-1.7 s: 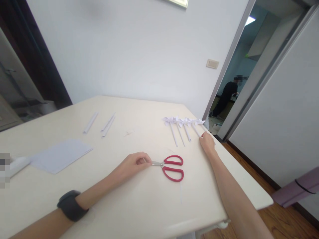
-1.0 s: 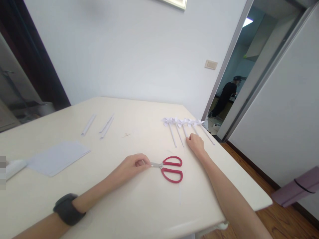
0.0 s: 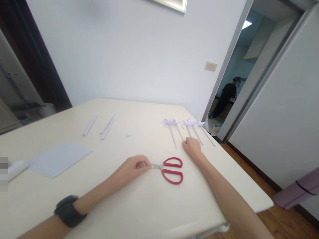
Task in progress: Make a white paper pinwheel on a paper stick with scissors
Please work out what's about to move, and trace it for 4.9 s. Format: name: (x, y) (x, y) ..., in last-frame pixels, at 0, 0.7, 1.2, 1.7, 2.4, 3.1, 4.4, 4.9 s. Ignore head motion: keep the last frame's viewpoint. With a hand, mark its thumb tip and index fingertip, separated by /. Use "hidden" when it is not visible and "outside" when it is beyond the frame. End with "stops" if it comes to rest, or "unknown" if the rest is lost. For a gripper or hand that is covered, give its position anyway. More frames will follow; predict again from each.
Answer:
left hand: (149, 167)/(150, 170) (149, 167)/(150, 170) (150, 167)/(150, 170) (150, 167)/(151, 170) (145, 163)/(147, 160) (119, 146)/(120, 141) (84, 149)/(80, 145) (83, 149)/(79, 146)

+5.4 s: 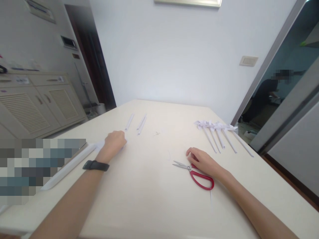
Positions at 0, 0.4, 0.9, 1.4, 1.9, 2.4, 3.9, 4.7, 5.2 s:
square white paper sheet: (101, 146) (101, 146) (101, 146) (101, 146) (101, 146) (101, 146) (101, 146) (120, 140) (121, 140)

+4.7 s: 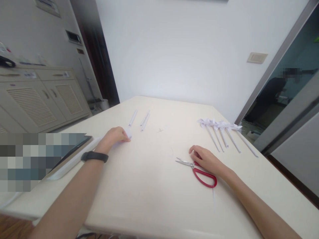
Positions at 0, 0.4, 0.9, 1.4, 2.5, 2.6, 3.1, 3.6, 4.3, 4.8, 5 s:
square white paper sheet: (125, 135) (125, 135) (125, 135) (125, 136) (122, 138) (123, 137) (125, 131) (184, 149) (182, 161) (179, 165) (177, 164)
left hand: (129, 139)/(127, 137) (128, 139)/(126, 138) (129, 138)/(127, 137) (128, 138)/(127, 136) (126, 131)/(123, 128) (124, 132)/(121, 129) (130, 121)/(129, 119) (175, 144)/(172, 144) (178, 154)/(180, 144) stops
right hand: (194, 154)/(191, 155) (194, 154)/(191, 155) (194, 155)/(191, 155) (194, 155)/(191, 155) (194, 155)/(191, 156) (194, 155)/(191, 156) (194, 155)/(191, 156) (192, 152)/(189, 145) (194, 160)/(182, 157) (189, 167)/(179, 167) (183, 172)/(177, 170)

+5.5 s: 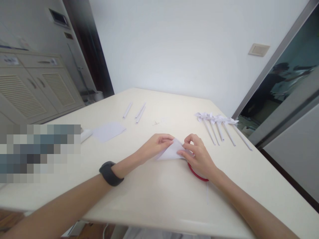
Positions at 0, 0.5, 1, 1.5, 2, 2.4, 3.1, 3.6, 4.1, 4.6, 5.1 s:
square white paper sheet: (172, 151) (172, 152) (172, 153) (176, 159) (177, 162) (177, 162) (179, 162) (178, 160) (178, 160) (177, 168) (174, 184)
left hand: (176, 143)/(180, 143) (178, 146)/(180, 145) (176, 146)/(178, 147) (181, 149)/(177, 148) (180, 153)/(177, 150) (180, 153)/(181, 146) (179, 151)/(182, 147) (180, 149)/(182, 145) (180, 149)/(182, 145) (180, 158)/(185, 142) (178, 171)/(189, 150)
right hand: (180, 151)/(184, 155) (179, 153)/(183, 155) (180, 150)/(183, 153) (181, 149)/(181, 150) (182, 151)/(181, 155) (182, 149)/(181, 153) (182, 149)/(182, 154) (182, 150)/(182, 152) (182, 149)/(182, 151) (181, 156)/(183, 163) (180, 169)/(189, 175)

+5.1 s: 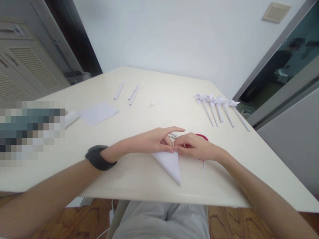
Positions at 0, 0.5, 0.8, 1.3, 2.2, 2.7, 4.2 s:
square white paper sheet: (170, 163) (173, 149) (172, 142) (171, 133) (169, 130) (170, 129) (175, 125)
left hand: (175, 151)/(187, 131) (173, 137)/(180, 123) (173, 126)/(174, 113) (182, 134)/(181, 120) (180, 133)/(177, 120) (177, 129)/(177, 118) (171, 122)/(173, 123)
right hand: (177, 149)/(186, 155) (182, 137)/(191, 146) (184, 134)/(190, 144) (184, 136)/(189, 145) (179, 136)/(187, 147) (182, 133)/(189, 145) (186, 129)/(193, 141)

